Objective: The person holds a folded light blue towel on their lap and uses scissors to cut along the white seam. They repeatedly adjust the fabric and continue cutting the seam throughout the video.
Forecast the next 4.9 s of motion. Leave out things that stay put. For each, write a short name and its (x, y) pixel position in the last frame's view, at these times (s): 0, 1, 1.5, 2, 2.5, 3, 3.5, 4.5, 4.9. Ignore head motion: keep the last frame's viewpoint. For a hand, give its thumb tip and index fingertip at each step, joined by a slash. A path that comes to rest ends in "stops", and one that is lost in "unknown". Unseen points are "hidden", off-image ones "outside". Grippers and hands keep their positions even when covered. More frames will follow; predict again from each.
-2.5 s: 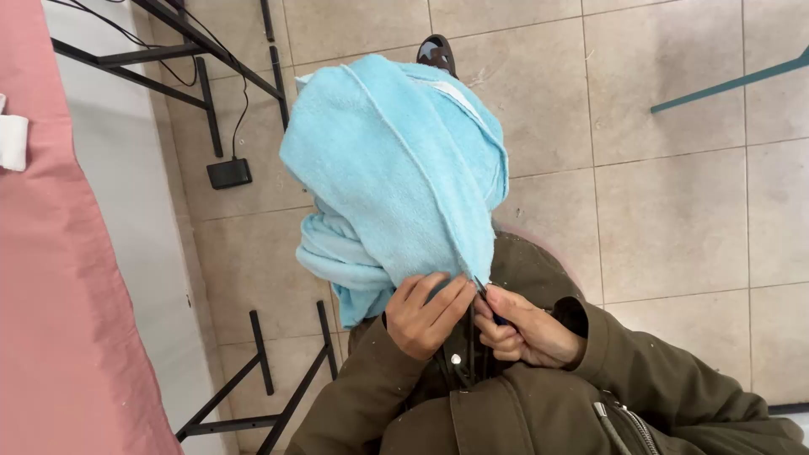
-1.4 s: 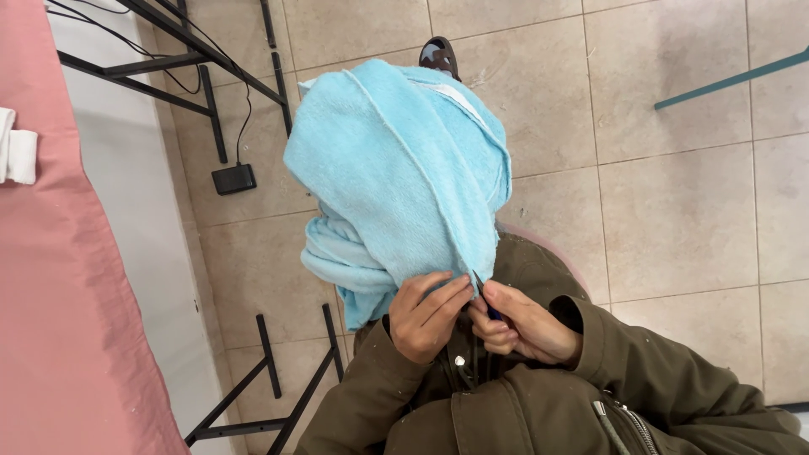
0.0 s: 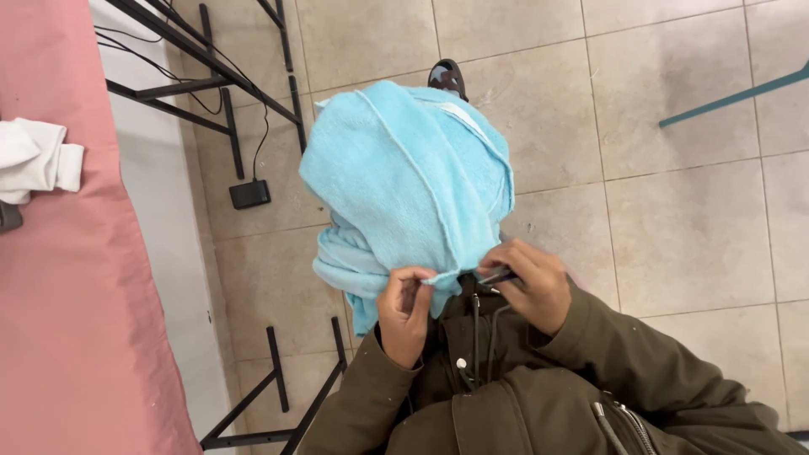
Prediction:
small blue-handled scissors: (497, 277) (492, 293) (483, 303) (482, 291) (483, 293) (481, 286) (481, 285) (489, 298) (490, 292)
left hand: (431, 284)/(431, 278) (469, 288)/(462, 279) (470, 293)/(467, 284) (466, 296)/(469, 279) (466, 295)/(467, 280) (466, 277)/(462, 262) (466, 277)/(464, 271) (462, 283)/(468, 272) (467, 281)/(462, 268)
right hand: (489, 276)/(488, 263) (508, 303)/(498, 318) (493, 308)/(490, 323) (489, 300)/(490, 314) (491, 300)/(494, 320) (487, 300)/(488, 314) (483, 293)/(488, 313) (486, 281)/(489, 311) (491, 275)/(488, 303)

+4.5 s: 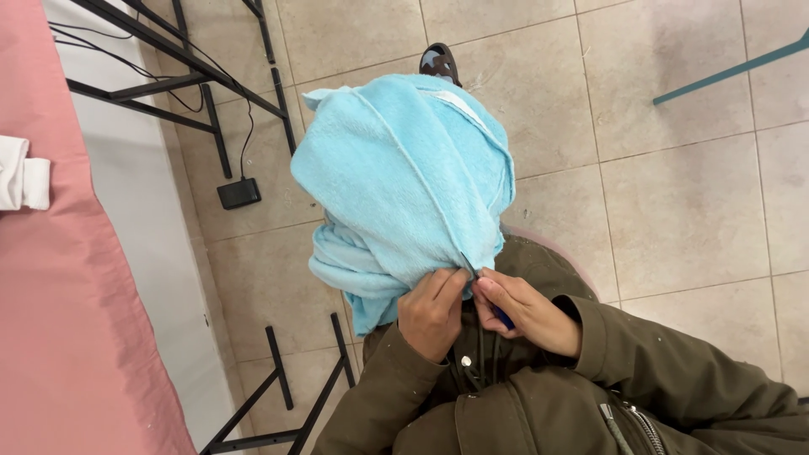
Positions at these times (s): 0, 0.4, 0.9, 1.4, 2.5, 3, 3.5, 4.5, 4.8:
light blue towel: (406, 193) (406, 192) (407, 201) (407, 200) (406, 199) (402, 201) (404, 204) (422, 231) (410, 208)
small blue-handled scissors: (487, 296) (488, 290) (480, 284) (468, 264) (479, 276) (485, 276) (458, 215) (504, 220) (532, 265)
left hand: (458, 282)/(464, 272) (464, 280)/(458, 268) (455, 261)/(449, 256) (458, 266)/(454, 263) (452, 287)/(452, 279) (436, 280)/(431, 273) (407, 268)/(406, 256) (407, 306)/(425, 268) (443, 300)/(438, 274)
right hand: (484, 279)/(488, 309) (488, 272)/(486, 301) (481, 267)/(475, 297) (474, 270)/(479, 293) (479, 260)/(487, 297) (478, 282)/(486, 296) (452, 237)/(450, 206) (520, 239)/(505, 210) (516, 295)/(531, 281)

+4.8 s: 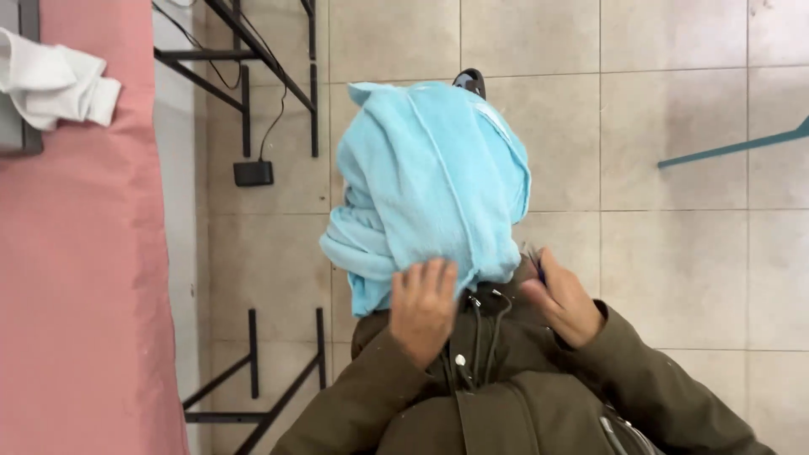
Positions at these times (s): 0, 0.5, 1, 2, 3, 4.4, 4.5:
light blue towel: (427, 193) (430, 182) (431, 180) (430, 183) (430, 184) (441, 179) (443, 178)
small blue-handled scissors: (536, 264) (487, 305) (485, 286) (483, 281) (477, 269) (475, 268) (473, 261)
left hand: (447, 287)/(447, 260) (464, 278)/(459, 272) (462, 284)/(467, 268) (462, 298)/(459, 292) (460, 303)/(455, 302) (457, 249)/(452, 244) (458, 250)/(455, 244)
right hand: (518, 290)/(532, 280) (487, 289)/(476, 307) (488, 270)/(483, 300) (487, 264)/(479, 290) (480, 255)/(475, 285) (478, 247)/(474, 280) (476, 242)/(472, 274)

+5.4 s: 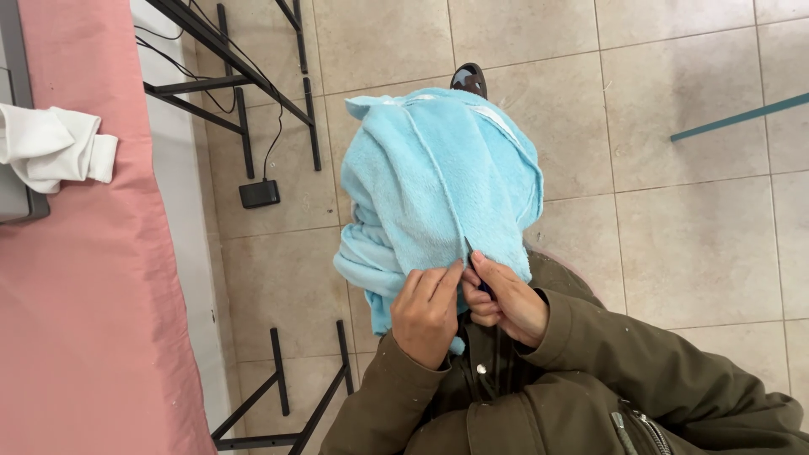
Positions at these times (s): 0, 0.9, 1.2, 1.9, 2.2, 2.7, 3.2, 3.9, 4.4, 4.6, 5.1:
light blue towel: (440, 202) (437, 202) (431, 205) (429, 207) (432, 205) (436, 202) (440, 205) (434, 208) (432, 210) stops
small blue-handled scissors: (478, 269) (490, 243) (497, 213) (532, 302) (515, 339) (502, 321) (498, 316) (499, 316) (501, 315) (500, 310) (498, 305)
left hand: (452, 279)/(458, 260) (434, 258)/(441, 250) (400, 237)/(411, 218) (467, 325)/(462, 295) (469, 308)/(469, 298) (481, 317)/(476, 310) (483, 320)/(481, 313) (473, 328)/(482, 313) (473, 332)/(482, 314) (478, 334)/(481, 319) (482, 339)/(483, 324)
right hand: (479, 253)/(479, 284) (465, 269)/(486, 237) (498, 210)/(497, 198) (530, 323)/(521, 302) (515, 328)/(506, 341) (508, 327)/(496, 339) (506, 321)/(500, 339) (508, 317)/(507, 339) (509, 310)/(510, 335) (510, 307)/(512, 333) (503, 303)/(503, 323)

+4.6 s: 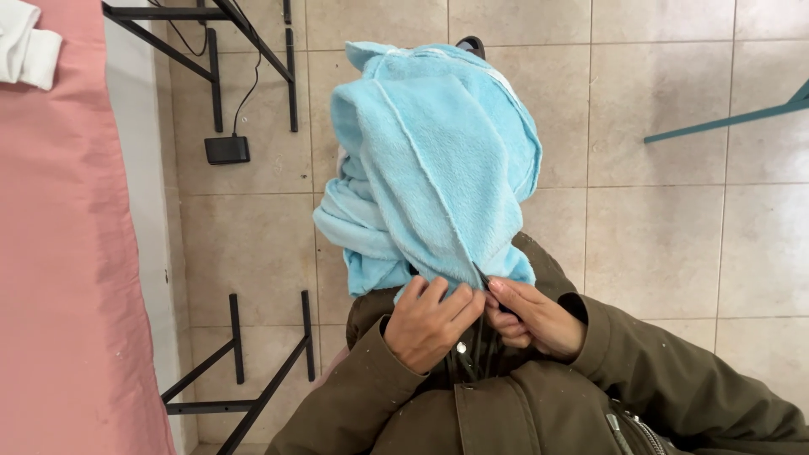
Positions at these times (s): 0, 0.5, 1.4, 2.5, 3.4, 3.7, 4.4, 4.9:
small blue-handled scissors: (488, 286) (486, 280) (477, 269) (465, 252) (456, 235) (453, 232) (446, 238) (487, 225)
left hand: (469, 306)/(474, 290) (471, 311)/(474, 295) (471, 321)/(476, 311) (472, 333)/(480, 326) (475, 344)/(483, 336) (478, 351)/(483, 340) (481, 355)/(483, 347) (377, 233)/(355, 212)
right hand: (498, 283)/(497, 310) (491, 279)/(489, 299) (485, 273)/(483, 293) (474, 251)/(471, 281) (462, 233)/(465, 259) (459, 228)/(471, 259) (447, 226)/(460, 254) (459, 257)/(487, 206)

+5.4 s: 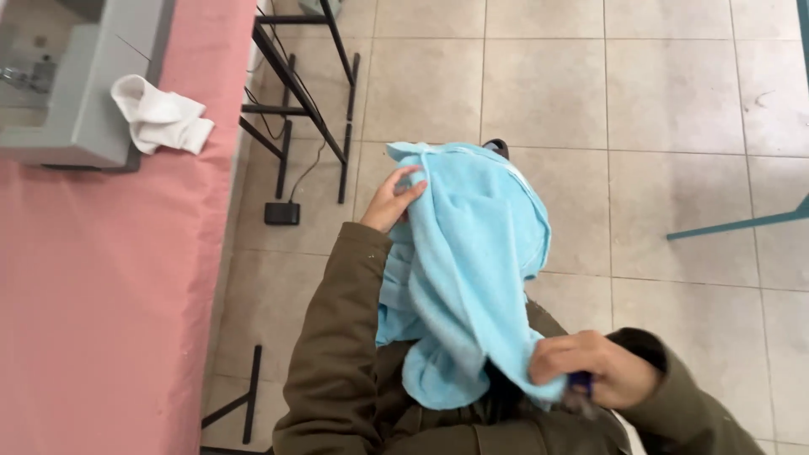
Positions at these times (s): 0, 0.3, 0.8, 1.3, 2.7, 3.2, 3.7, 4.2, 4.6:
light blue towel: (465, 263) (469, 253) (461, 241) (462, 243) (475, 240) stops
small blue-handled scissors: (580, 392) (616, 394) (562, 339) (552, 336) (503, 350) (502, 341) stops
left hand: (418, 183)/(416, 171) (414, 145)/(409, 118) (505, 324)/(493, 299) (468, 329)/(478, 311) (483, 331)/(482, 319) (485, 336)/(490, 320) (478, 335)/(489, 319) stops
right hand: (556, 398)/(543, 387) (569, 395)/(564, 377) (542, 339)/(544, 326) (528, 359)/(534, 327) (507, 337)/(492, 358) (505, 328)/(494, 354) (509, 333)/(501, 357) (507, 331)/(501, 357) (503, 321)/(496, 349)

